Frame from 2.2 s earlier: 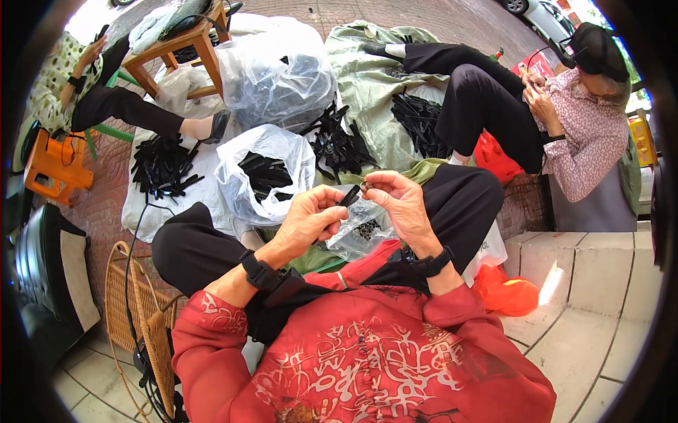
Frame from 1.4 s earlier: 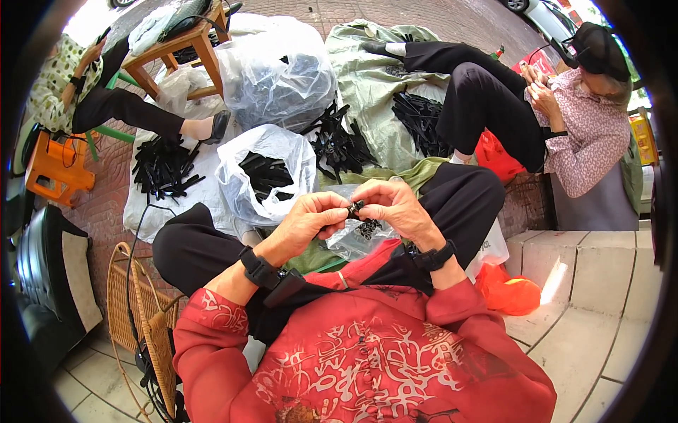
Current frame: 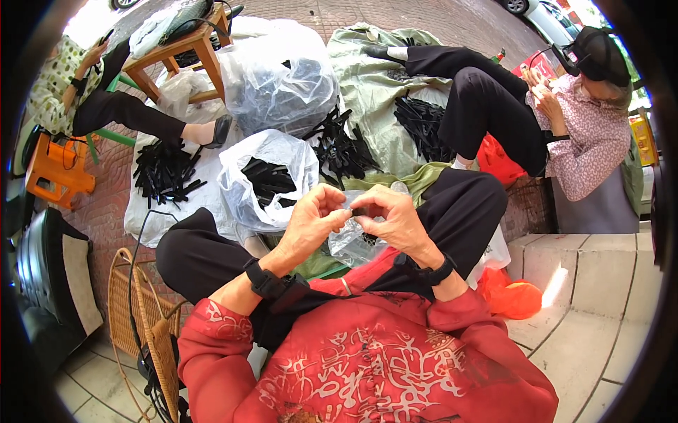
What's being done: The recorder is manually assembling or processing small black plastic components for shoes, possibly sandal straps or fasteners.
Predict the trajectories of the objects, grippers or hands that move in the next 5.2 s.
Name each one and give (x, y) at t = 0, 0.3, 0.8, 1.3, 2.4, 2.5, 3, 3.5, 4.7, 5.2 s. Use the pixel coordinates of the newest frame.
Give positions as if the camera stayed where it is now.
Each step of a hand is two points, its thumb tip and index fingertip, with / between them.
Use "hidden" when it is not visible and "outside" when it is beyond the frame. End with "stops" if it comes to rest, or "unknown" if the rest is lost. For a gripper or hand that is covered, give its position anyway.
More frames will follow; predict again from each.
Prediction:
short black strap: (354, 211) (357, 219) (361, 224) (366, 220) (372, 232) (371, 232) (374, 236) (374, 230) stops
small metal buckle: (353, 211) (353, 216) (354, 224) (354, 224) (358, 236) (357, 236) (360, 240) (363, 235) stops
left hand: (350, 209)/(344, 205) (351, 219)/(341, 220) (353, 230)/(348, 229) (351, 230)/(349, 229) (355, 237)/(356, 239) (354, 236)/(355, 240) (353, 238)/(359, 241) (349, 236)/(356, 237) (347, 230)/(357, 228) (347, 233)/(357, 232)
right hand: (358, 220)/(354, 207) (355, 225)/(350, 214) (362, 228)/(354, 216) (365, 229)/(360, 218) (368, 246)/(358, 229) (367, 246)/(356, 228) (369, 244)/(361, 231) (369, 241)/(366, 228) (369, 235)/(368, 218) (372, 238)/(370, 223)

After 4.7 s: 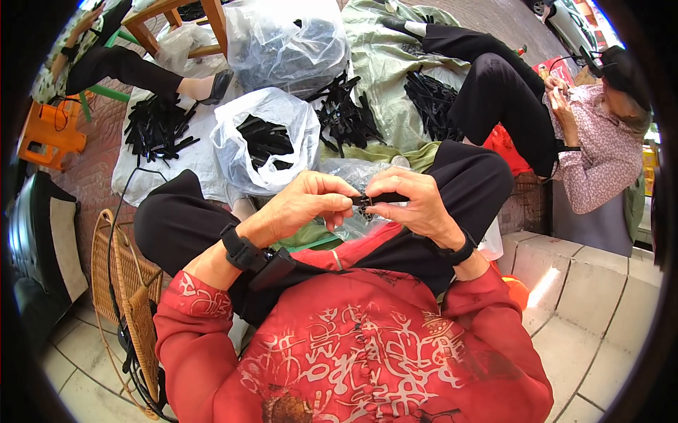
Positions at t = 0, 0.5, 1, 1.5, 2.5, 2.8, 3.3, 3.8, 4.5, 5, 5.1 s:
short black strap: (380, 198) (382, 203) (376, 209) (377, 207) (359, 199) (357, 199) (359, 202) (359, 202) (360, 207) stops
right hand: (371, 209)/(372, 191) (375, 213)/(375, 197) (369, 216)/(367, 203) (369, 219)/(363, 198) (367, 204)/(363, 198) (362, 202)/(360, 199) (365, 206)/(363, 201) (368, 204)/(364, 199) (370, 208)/(366, 202) (375, 202)/(370, 195) (381, 207)/(375, 199)

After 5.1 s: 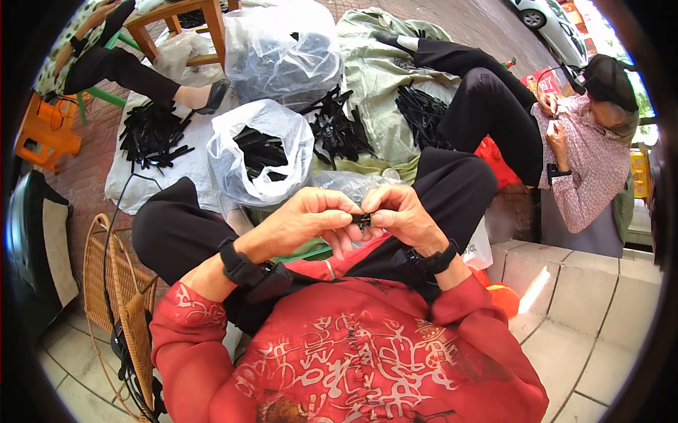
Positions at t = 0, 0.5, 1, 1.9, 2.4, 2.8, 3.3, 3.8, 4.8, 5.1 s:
short black strap: (358, 219) (366, 230) (362, 229) (354, 222) (355, 223) (353, 222) (351, 219) (356, 216) (368, 245) (377, 284)
small metal buckle: (364, 220) (378, 230) (372, 228) (356, 225) (356, 226) (354, 225) (351, 222) (356, 218) (368, 246) (378, 285)
left hand: (351, 216)/(362, 217) (350, 226)/(364, 230) (348, 225)/(359, 225) (346, 225)/(348, 223) (348, 224)/(349, 223) (346, 219)/(346, 223) (347, 217)/(352, 219) (346, 219)/(354, 217) (353, 254)/(358, 243) (356, 297)/(363, 286)
right hand: (377, 216)/(370, 209) (388, 226)/(378, 219) (382, 225)/(378, 218) (367, 225)/(363, 219) (365, 225)/(361, 218) (362, 225)/(360, 217) (358, 222)/(358, 216) (361, 220)/(358, 210) (376, 252)/(381, 244) (385, 291)/(392, 287)

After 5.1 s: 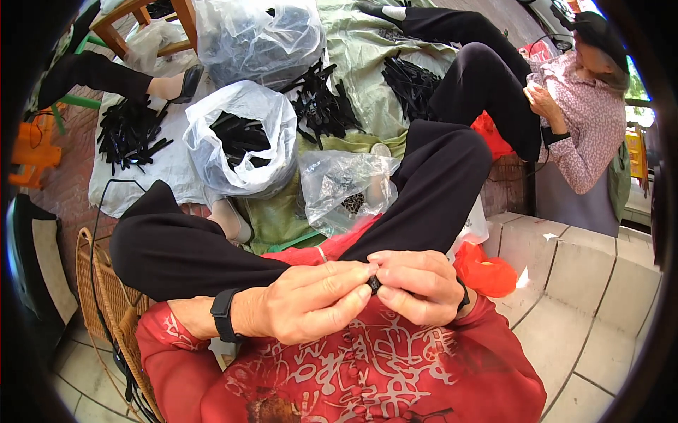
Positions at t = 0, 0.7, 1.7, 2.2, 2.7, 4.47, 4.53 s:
short black strap: (373, 283) (373, 279) (367, 280) (368, 273) (335, 221) (368, 227) (367, 228)
small metal buckle: (374, 284) (374, 280) (368, 281) (370, 274) (349, 227) (353, 230) (353, 232)
left hand: (351, 298)/(358, 288) (347, 287)/(361, 281) (344, 300)/(353, 288) (347, 281)/(354, 273) (331, 221)/(333, 212) (335, 233)/(333, 227) (335, 233)/(334, 228)
right hand: (382, 289)/(390, 286) (379, 277)/(387, 275) (380, 287)/(383, 284) (375, 271)/(378, 263) (362, 222)/(351, 215) (357, 238)/(357, 218) (358, 240)/(356, 219)

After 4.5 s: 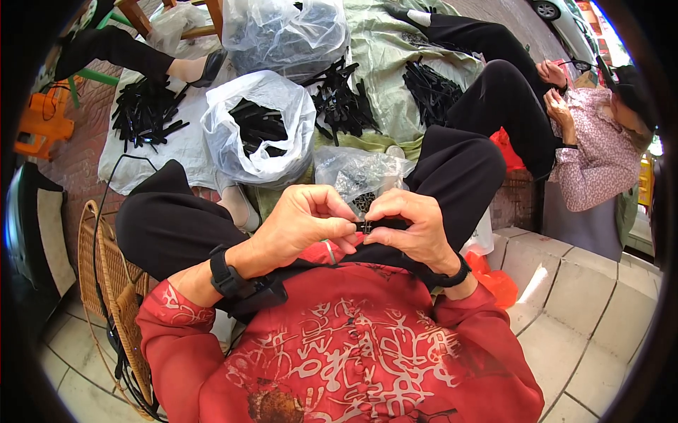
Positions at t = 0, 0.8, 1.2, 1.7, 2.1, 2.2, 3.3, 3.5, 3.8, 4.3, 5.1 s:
short black strap: (381, 224) (363, 226) (359, 226) (357, 223) (356, 216) (356, 216) (349, 225) (349, 219) (350, 215) (353, 216) (352, 200)
small metal buckle: (367, 226) (362, 228) (358, 228) (357, 225) (356, 218) (356, 218) (349, 228) (349, 220) (349, 216) (346, 219) (351, 204)
left hand: (349, 226)/(348, 220) (351, 224)/(347, 219) (350, 225)/(344, 218) (351, 218)/(346, 215) (350, 214)/(349, 209) (349, 215)/(349, 210) (345, 225)/(338, 218) (344, 218)/(341, 213) (344, 212)/(344, 205) (341, 214)/(343, 209) (343, 198)/(348, 196)
right hand: (371, 235)/(371, 214) (373, 226)/(367, 217) (369, 227)/(362, 218) (366, 223)/(360, 214) (365, 216)/(362, 210) (364, 215)/(361, 210) (359, 226)/(356, 219) (358, 219)/(356, 212) (357, 219)/(359, 212) (352, 219)/(356, 215) (362, 203)/(359, 196)

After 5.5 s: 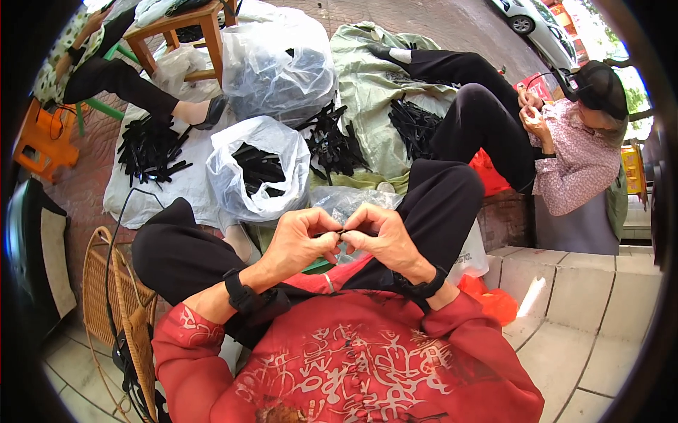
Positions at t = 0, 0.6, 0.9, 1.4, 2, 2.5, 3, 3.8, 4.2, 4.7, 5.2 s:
short black strap: (340, 232) (345, 228) (356, 221) (370, 224) (368, 231) (358, 208) (346, 197) (347, 189) (346, 189) (337, 187) (331, 186)
small metal buckle: (340, 235) (343, 228) (355, 223) (361, 234) (359, 239) (357, 226) (356, 215) (350, 208) (351, 204) (353, 207) (346, 203)
thin black strip: hidden hidden hidden hidden (338, 273) (351, 240) (353, 225) (355, 211) (356, 204) (357, 209) hidden
left hand: (336, 234)/(341, 231) (331, 224)/(333, 223) (339, 213)/(343, 216) (353, 244)/(350, 241) (356, 255)/(346, 254) (350, 229)/(362, 228) (352, 220)/(361, 215) (349, 214)/(350, 204) (349, 216)/(342, 183) (348, 213)/(345, 206) (344, 212)/(343, 208)
right hand: (349, 234)/(348, 229) (349, 231)/(360, 230) (361, 219)/(368, 222) (363, 228)/(364, 227) (371, 216)/(375, 216) (366, 208)/(359, 194) (377, 203)/(366, 207) (363, 203)/(363, 199) (370, 197)/(365, 197) (366, 201)/(366, 206) (363, 204)/(354, 196)

